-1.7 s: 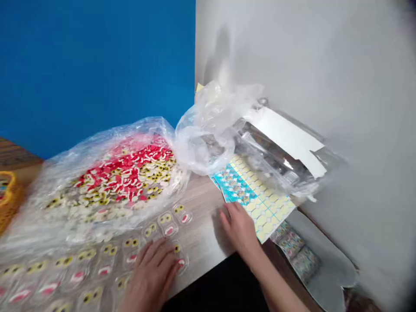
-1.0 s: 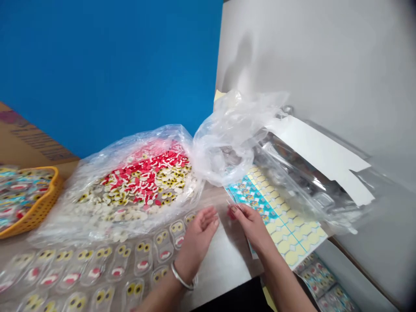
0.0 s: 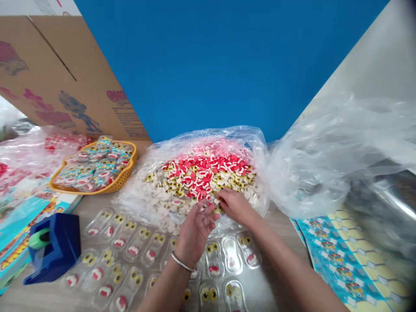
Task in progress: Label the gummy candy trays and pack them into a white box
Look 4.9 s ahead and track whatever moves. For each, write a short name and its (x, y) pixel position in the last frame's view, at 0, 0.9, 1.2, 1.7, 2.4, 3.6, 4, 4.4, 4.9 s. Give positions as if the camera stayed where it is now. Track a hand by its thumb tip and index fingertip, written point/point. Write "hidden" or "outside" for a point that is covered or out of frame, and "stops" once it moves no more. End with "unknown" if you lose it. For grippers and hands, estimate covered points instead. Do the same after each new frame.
clear plastic candy tray: (207, 215) (212, 218) (214, 220) (221, 216) (225, 220) (270, 238) (301, 269) (302, 283) (280, 245)
yellow gummy eyes: (218, 198) (214, 210) (216, 210) (223, 207) (225, 210) (278, 229) (313, 262) (314, 276) (285, 239)
red and white gummy teeth: hidden hidden hidden (239, 170) (225, 224) (265, 247) (292, 276) (292, 290) (277, 253)
clear plastic tray lid: hidden hidden hidden hidden hidden (315, 180) (328, 265) (302, 282) (280, 245)
left hand: (203, 204)/(207, 202) (221, 212)/(221, 208) (219, 210)/(219, 207) (217, 205)/(217, 204) (220, 205)/(227, 203) (272, 228)/(273, 222) (299, 245)/(311, 254) (330, 298)/(319, 270) (278, 247)/(262, 225)
right hand: (224, 201)/(218, 201) (222, 215)/(213, 203) (223, 216)/(214, 207) (241, 174)/(235, 169) (231, 225)/(229, 224) (325, 187)/(319, 187) (337, 258)/(332, 259) (315, 263)/(313, 266) (285, 237)/(280, 232)

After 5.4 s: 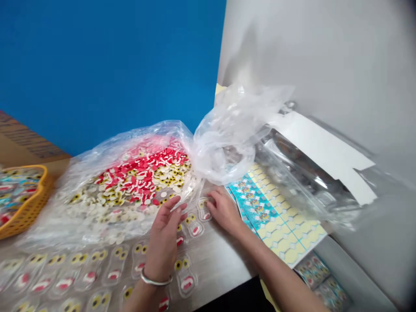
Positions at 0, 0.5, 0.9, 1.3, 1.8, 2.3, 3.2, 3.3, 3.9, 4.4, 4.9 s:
clear plastic candy tray: hidden (250, 207) (212, 228) (144, 216) (138, 218) stops
yellow gummy eyes: hidden hidden hidden (162, 195) (163, 200) (162, 196) (157, 203) (155, 202) (138, 207) (144, 208) (140, 211)
left hand: (181, 207)/(178, 199) (197, 210)/(194, 203) (218, 226)/(216, 215) (142, 206)/(143, 205) (139, 209)/(139, 207) (144, 211)/(143, 204) (146, 212)/(143, 204) (145, 212)/(143, 204) (146, 214)/(147, 202) stops
right hand: (211, 203)/(207, 199) (252, 205)/(250, 206) (218, 215)/(217, 219) (174, 196)/(169, 199) (167, 196)/(164, 198) (166, 194)/(166, 196) (163, 202)/(159, 204) (162, 200)/(158, 202) (145, 208)/(134, 209) (146, 202)/(142, 203) (148, 213)/(133, 211)

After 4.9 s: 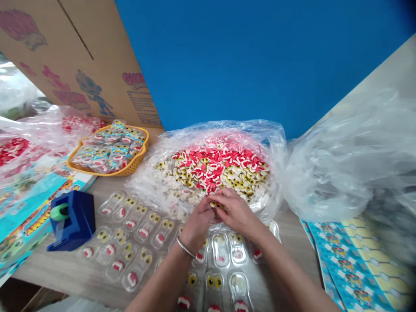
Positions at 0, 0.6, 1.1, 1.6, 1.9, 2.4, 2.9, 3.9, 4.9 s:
clear plastic candy tray: (215, 211) (216, 213) (224, 219) (271, 245) (284, 246) (288, 250) (309, 270) (270, 300) hidden
yellow gummy eyes: (214, 205) (215, 204) (225, 209) (277, 235) (291, 238) (295, 243) (317, 265) (275, 287) hidden
red and white gummy teeth: hidden (213, 185) (224, 222) (271, 253) (286, 254) (290, 260) (312, 282) hidden hidden
clear plastic tray lid: hidden hidden hidden hidden (328, 184) (338, 194) (309, 269) (270, 300) hidden
left hand: (222, 213)/(223, 200) (218, 206)/(217, 199) (226, 208)/(228, 203) (281, 235)/(277, 226) (296, 238)/(291, 230) (300, 242)/(294, 234) (317, 257)/(317, 252) (271, 309)/outside (277, 265)/(297, 271)
right hand: (220, 209)/(208, 201) (216, 186)/(214, 188) (234, 224)/(230, 228) (305, 239)/(293, 238) (334, 195)/(326, 196) (344, 205)/(339, 200) (326, 296)/(310, 278) (275, 299)/(272, 284) (335, 194)/(327, 192)

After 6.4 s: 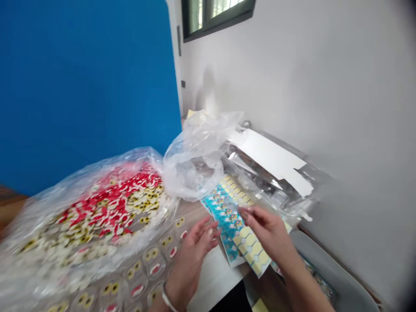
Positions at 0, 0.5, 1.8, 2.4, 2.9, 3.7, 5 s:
clear plastic candy tray: (237, 211) (176, 249) (168, 247) (170, 249) (171, 247) (171, 248) (177, 246)
left hand: (210, 229)/(212, 221) (175, 246)/(180, 228) (168, 262)/(173, 236) (171, 262)/(175, 237) (171, 263)/(174, 234) (172, 263)/(176, 235) (176, 254)/(187, 236)
right hand: (245, 214)/(238, 213) (179, 265)/(181, 266) (167, 249)/(173, 249) (168, 250)/(172, 253) (172, 249)/(174, 252) (170, 257)/(172, 258) (177, 256)/(180, 261)

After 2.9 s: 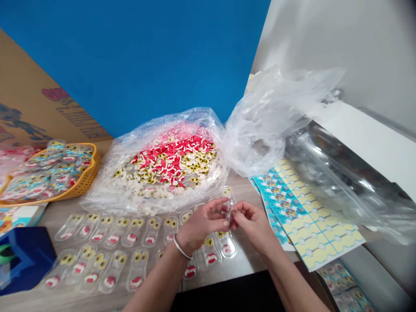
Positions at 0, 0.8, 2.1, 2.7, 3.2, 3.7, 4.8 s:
clear plastic candy tray: (229, 211) (230, 212) (237, 212) (204, 198) (178, 191) stops
clear plastic tray lid: hidden hidden (237, 214) (253, 197) (250, 191) stops
yellow gummy eyes: hidden hidden hidden hidden (190, 180) (180, 187) (182, 183)
left hand: (232, 225)/(229, 200) (234, 226)/(233, 202) (238, 219)/(246, 206) (208, 194)/(204, 187) (181, 185)/(177, 183) (185, 191)/(183, 183) (184, 184)/(185, 183)
right hand: (231, 213)/(232, 216) (231, 219)/(233, 221) (237, 221)/(240, 226) (254, 198)/(255, 202) (193, 178)/(192, 179) (184, 186)/(183, 189) (190, 182)/(184, 180)

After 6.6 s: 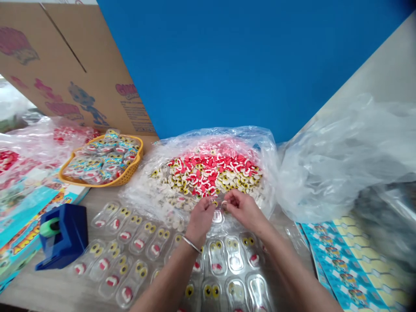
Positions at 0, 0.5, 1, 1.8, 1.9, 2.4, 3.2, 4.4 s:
clear plastic candy tray: (218, 212) (205, 205) (216, 211) (297, 280) (303, 283) (305, 274) (304, 270) (330, 308)
clear plastic tray lid: (294, 236) (294, 236) (294, 236) (294, 236) (294, 236) (294, 236) (294, 236) (303, 275)
yellow gummy eyes: (219, 205) (217, 203) (216, 201) (297, 268) (304, 270) (307, 262) (306, 259) (335, 295)
red and white gummy teeth: hidden (212, 178) (217, 212) (296, 289) (303, 294) (304, 283) (304, 280) outside
left hand: (219, 203)/(217, 200) (206, 195)/(205, 192) (216, 202)/(215, 196) (301, 268)/(292, 257) (307, 269)/(298, 259) (310, 261)/(299, 250) (312, 258)/(298, 248) outside/(334, 287)
right hand: (226, 204)/(225, 204) (216, 181)/(211, 181) (224, 211)/(221, 213) (352, 279)/(337, 268) (362, 257)/(346, 243) (334, 243)/(326, 238) (321, 206)/(318, 197) (350, 306)/(338, 278)

